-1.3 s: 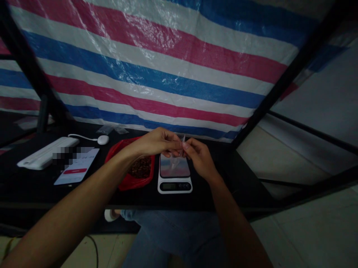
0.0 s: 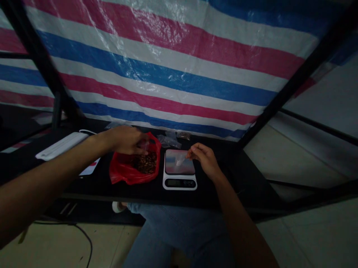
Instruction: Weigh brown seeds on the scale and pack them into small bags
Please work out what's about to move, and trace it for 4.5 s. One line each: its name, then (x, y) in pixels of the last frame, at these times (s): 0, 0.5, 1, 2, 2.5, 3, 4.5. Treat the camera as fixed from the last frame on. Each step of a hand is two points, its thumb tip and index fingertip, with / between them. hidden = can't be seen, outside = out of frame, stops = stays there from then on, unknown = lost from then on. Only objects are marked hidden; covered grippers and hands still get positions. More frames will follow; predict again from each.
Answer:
small clear plastic bag: (143, 144) (139, 150) (139, 150) (147, 142) (172, 133) hidden (172, 135)
small clear plastic bag: (183, 136) (183, 136) (183, 136) (183, 136) (183, 136) (185, 134) (180, 157)
left hand: (146, 152)/(144, 145) (134, 157)/(142, 146) (133, 155)/(142, 146) (146, 152)/(156, 145) (176, 137)/(175, 131) (180, 148)/(183, 137) (180, 161)/(174, 163)
right hand: (190, 146)/(190, 154) (189, 149)/(189, 155) (188, 149)/(189, 156) (191, 151)/(191, 156) (194, 149)/(193, 149) (189, 139)/(187, 133) (171, 166)/(177, 172)

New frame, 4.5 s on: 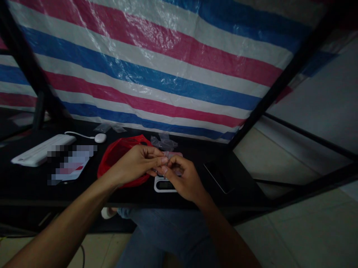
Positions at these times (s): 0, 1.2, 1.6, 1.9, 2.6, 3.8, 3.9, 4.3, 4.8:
small clear plastic bag: (169, 159) (160, 166) (132, 149) (132, 155) (130, 156) (131, 157) (132, 155) (135, 151) (129, 152)
left hand: (171, 163)/(165, 165) (167, 174)/(168, 161) (136, 153)/(134, 149) (129, 156)/(131, 151) (130, 157)/(131, 154) (123, 158)/(132, 157) (121, 159)/(133, 156) (135, 155)/(133, 156) (125, 159)/(131, 153)
right hand: (161, 168)/(167, 174) (168, 168)/(170, 174) (180, 156)/(181, 163) (179, 157)/(179, 165) (178, 158)/(179, 167) (174, 162)/(176, 171) (174, 162)/(176, 171) (170, 165)/(171, 171) (166, 168)/(167, 174)

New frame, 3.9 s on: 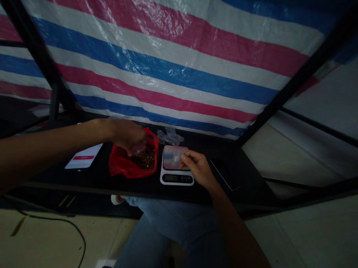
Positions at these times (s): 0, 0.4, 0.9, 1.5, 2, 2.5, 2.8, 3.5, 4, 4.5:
left hand: (128, 150)/(140, 148) (142, 147)/(139, 149) (132, 151)/(137, 145) (133, 145)/(139, 148) (136, 149)/(141, 148) (145, 152)/(150, 148) (138, 149)/(142, 145) (137, 152)/(142, 146) stops
right hand: (180, 156)/(182, 165) (176, 159)/(177, 165) (172, 162)/(173, 167) (171, 164)/(171, 169) (170, 166)/(170, 172) (145, 160)/(144, 150) (140, 154)/(140, 154) (139, 157)/(136, 151) (135, 160)/(136, 152) (137, 160)/(137, 153)

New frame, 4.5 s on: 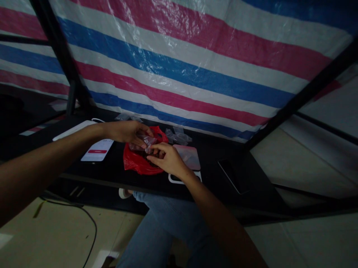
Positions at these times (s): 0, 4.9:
small clear plastic bag: (148, 144) (195, 138)
left hand: (147, 149)/(152, 142) (145, 173)/(149, 144)
right hand: (148, 157)/(148, 150) (155, 159)/(150, 148)

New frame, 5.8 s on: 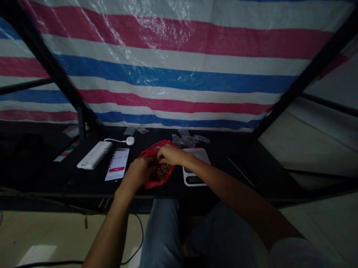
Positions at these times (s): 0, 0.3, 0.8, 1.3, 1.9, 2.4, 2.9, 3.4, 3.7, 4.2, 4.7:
left hand: (154, 166)/(158, 162) (152, 165)/(156, 163) (153, 163)/(156, 161) (159, 166)/(161, 160) (159, 167)/(162, 161) (167, 159)/(169, 159) (200, 153)/(203, 159) (197, 156)/(203, 159) (198, 149)/(202, 150) (163, 166)/(165, 160) (165, 160)/(168, 159)
right hand: (161, 162)/(158, 162) (161, 158)/(158, 160) (194, 150)/(190, 153) (199, 157)/(195, 161) (205, 146)/(201, 147) (225, 158)/(220, 161) stops

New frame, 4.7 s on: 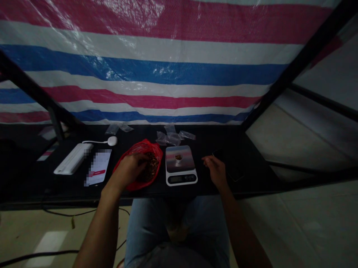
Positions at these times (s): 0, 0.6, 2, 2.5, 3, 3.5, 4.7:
left hand: (146, 162)/(150, 159) (179, 156)/(185, 155) (168, 150)/(173, 147) (146, 169)/(150, 163) (148, 168)/(152, 167) (149, 162)/(154, 160) (177, 156)/(182, 145)
right hand: (206, 158)/(202, 160) (205, 158)/(201, 161) (183, 161)/(181, 163) (176, 156)/(173, 158) (184, 153)/(182, 156) (200, 158)/(196, 162) (201, 158)/(196, 162)

